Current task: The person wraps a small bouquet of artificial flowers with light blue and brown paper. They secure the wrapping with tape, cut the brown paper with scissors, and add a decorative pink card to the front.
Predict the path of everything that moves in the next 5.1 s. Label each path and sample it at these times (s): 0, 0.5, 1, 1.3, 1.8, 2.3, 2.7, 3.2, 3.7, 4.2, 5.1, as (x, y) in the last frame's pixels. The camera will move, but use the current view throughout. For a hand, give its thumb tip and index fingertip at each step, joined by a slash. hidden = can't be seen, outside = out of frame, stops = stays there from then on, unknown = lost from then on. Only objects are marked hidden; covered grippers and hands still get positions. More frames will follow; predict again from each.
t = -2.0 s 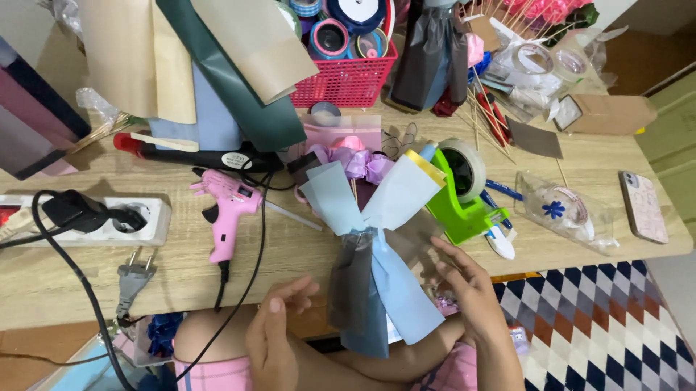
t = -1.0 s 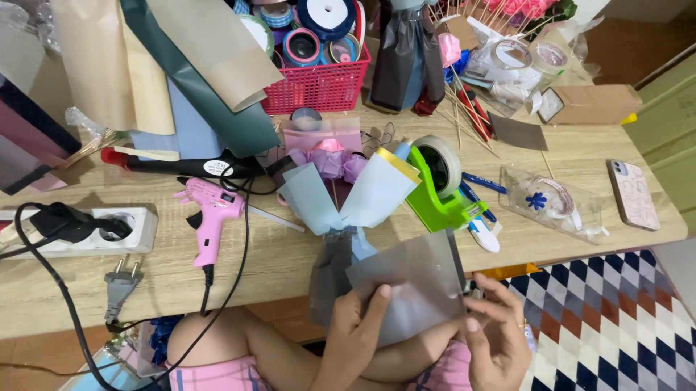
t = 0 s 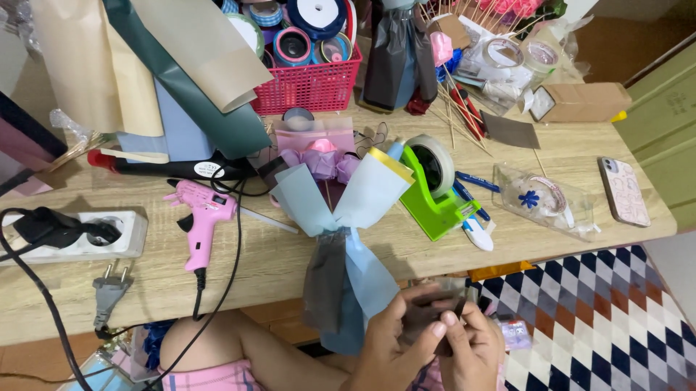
translucent brown paper sheet: (433, 313) (423, 323) (431, 337) (429, 338) (418, 341) (406, 344) (398, 316) (383, 271) (372, 271) stops
left hand: (441, 321)/(439, 283) (428, 305)/(441, 300) (437, 321)/(436, 325) (427, 310)/(416, 330) (418, 308)/(410, 330) (402, 304)/(390, 335) (382, 282)/(380, 297) (358, 259)/(353, 230) (380, 282)/(365, 243) (384, 288)/(362, 245) (385, 285)/(365, 255)
right hand: (446, 312)/(437, 313) (436, 317)/(438, 320) (456, 320)/(451, 321) (455, 324)/(450, 324) (428, 320)/(432, 317) (413, 307)/(421, 318) (394, 283)/(400, 290) (368, 241)/(368, 249) (363, 244)/(362, 245) (362, 240)/(367, 240) (464, 196)/(473, 187)

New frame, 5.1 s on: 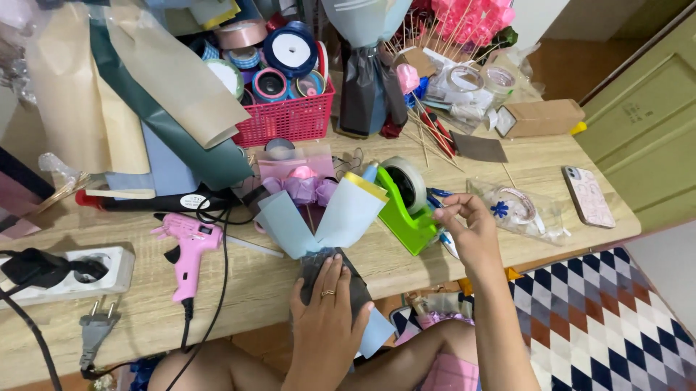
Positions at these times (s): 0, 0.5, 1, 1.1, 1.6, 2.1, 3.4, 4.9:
strip of clear tape: (433, 210) (466, 253) (453, 250) (447, 247) (477, 253) (372, 270) (335, 251) hidden
left hand: (370, 302)/(348, 274) (369, 302)/(349, 271) (370, 303)/(350, 271) (369, 303)/(350, 271) (367, 304)/(349, 274) (359, 305)/(344, 272) (353, 302)/(342, 272) (337, 299)/(324, 270)
right hand: (437, 211)/(444, 203) (479, 255)/(487, 247) (458, 255)/(462, 255) (452, 250)/(455, 251) (474, 251)/(481, 261) (374, 274)/(382, 279) (330, 255)/(360, 246) (333, 251)/(339, 245)

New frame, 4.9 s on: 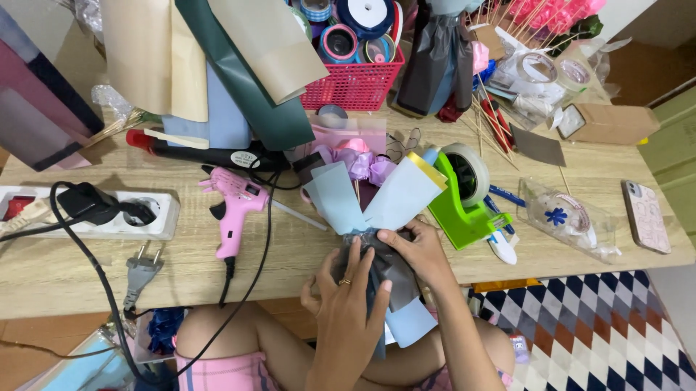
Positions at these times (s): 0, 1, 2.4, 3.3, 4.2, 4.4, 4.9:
artificial rose bouquet in light blue wrapping: (364, 223) (375, 247) (382, 276) (381, 279) (405, 284) (402, 285) (359, 251)
translucent brown paper sheet: (397, 275) (398, 305) (417, 338) (422, 348) (444, 364) (448, 362) (442, 292)
left hand: (386, 284)/(372, 251) (370, 265)/(355, 263) (378, 301)/(364, 277) (376, 309)/(366, 283) (395, 324)/(391, 299) (398, 325)/(391, 293) (386, 307)/(372, 282)
right hand: (380, 232)/(383, 227) (388, 259)/(386, 256) (438, 296)/(431, 295) (419, 295)/(416, 295) (451, 336)/(442, 327) (457, 335)/(446, 327) (483, 307)/(468, 303)

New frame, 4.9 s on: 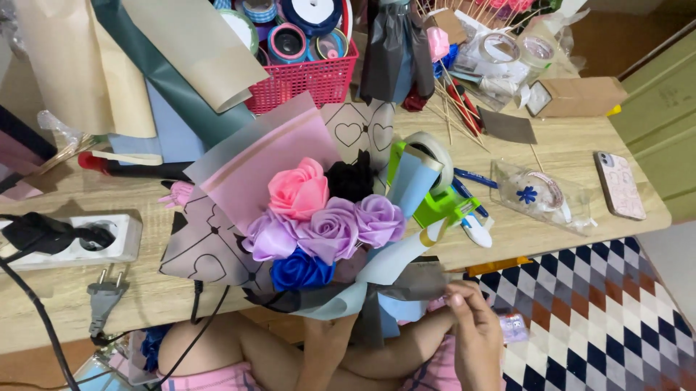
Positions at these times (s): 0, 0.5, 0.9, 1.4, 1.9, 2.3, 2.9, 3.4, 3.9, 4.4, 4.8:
artificial rose bouquet in light blue wrapping: (332, 250) (340, 250) (385, 269) (399, 292) (386, 290) (412, 316) hidden hidden (358, 284) (391, 271) (391, 261)
translucent brown paper sheet: (416, 281) (401, 299) (393, 346) (408, 370) (393, 372) hidden hidden hidden (420, 339) hidden hidden
left hand: (361, 303)/(347, 279) (354, 297)/(343, 277) (359, 312)/(353, 276) (395, 363)/(394, 320) (377, 361)/(378, 327) outside/(402, 353) unknown
right hand: (456, 293)/(443, 290) (419, 302)/(418, 310) (479, 314)/(491, 292) (513, 289)/(469, 279) (553, 293)/(519, 273) (548, 290)/(497, 309) (502, 296)/(454, 268) (503, 273)/(455, 251) (579, 309)/(538, 284) (415, 366)/(407, 349) (393, 323)/(377, 278)

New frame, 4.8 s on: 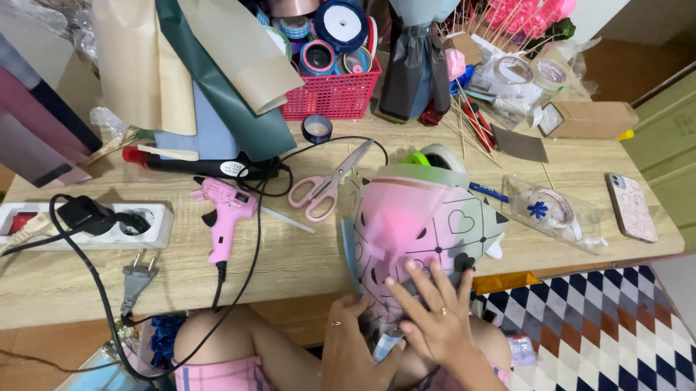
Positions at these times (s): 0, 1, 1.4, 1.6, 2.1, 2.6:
artificial rose bouquet in light blue wrapping: (405, 266) (377, 288) (382, 290) (383, 288) (376, 284) (374, 282)
translucent brown paper sheet: hidden (299, 263) (302, 258) (303, 254) (289, 251) (291, 249)
left hand: (403, 344)/(362, 300) (342, 299)/(354, 269) (350, 300)/(364, 273) (342, 303)/(361, 273) (326, 301)/(346, 266) (329, 297)/(350, 265)
right hand: (405, 325)/(391, 281) (476, 335)/(465, 277) (443, 320)/(442, 326) (455, 320)/(450, 318) (511, 300)/(501, 282) (508, 293)/(492, 278)

